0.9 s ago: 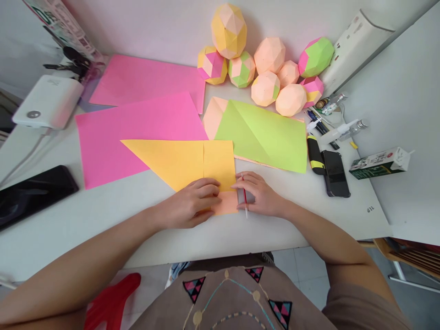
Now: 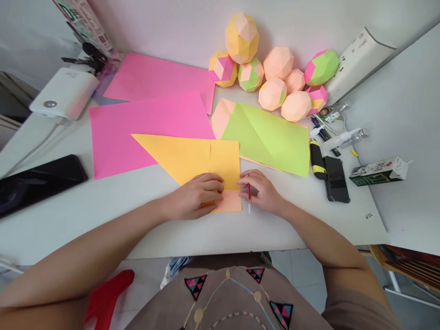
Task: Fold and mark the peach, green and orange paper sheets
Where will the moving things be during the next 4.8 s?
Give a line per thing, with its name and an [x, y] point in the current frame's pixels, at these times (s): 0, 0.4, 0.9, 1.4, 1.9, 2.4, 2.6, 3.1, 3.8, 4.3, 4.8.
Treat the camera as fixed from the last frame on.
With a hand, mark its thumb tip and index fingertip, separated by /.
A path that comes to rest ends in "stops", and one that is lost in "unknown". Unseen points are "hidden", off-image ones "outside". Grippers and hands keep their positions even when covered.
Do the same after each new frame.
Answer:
thin red pen refill: [249, 195] [270, 203] [237, 220] [236, 219] [235, 219] [235, 218] [235, 218] [235, 218] [244, 199] [253, 162] [256, 164]
left hand: [219, 201]/[222, 205] [219, 203]/[215, 207] [217, 201]/[214, 206] [216, 201]/[215, 205] [216, 201]/[215, 206] [216, 202]/[215, 205] [217, 201]/[215, 206] [217, 202]/[215, 205] [219, 197]/[220, 195] [222, 202]/[217, 196] [222, 197]/[220, 193]
right hand: [239, 192]/[238, 187] [250, 193]/[243, 199] [219, 217]/[222, 219] [219, 213]/[222, 217] [219, 214]/[222, 217] [219, 213]/[222, 217] [220, 214]/[223, 217] [220, 214]/[222, 217] [227, 201]/[236, 201] [262, 160]/[256, 168] [249, 171]/[248, 175]

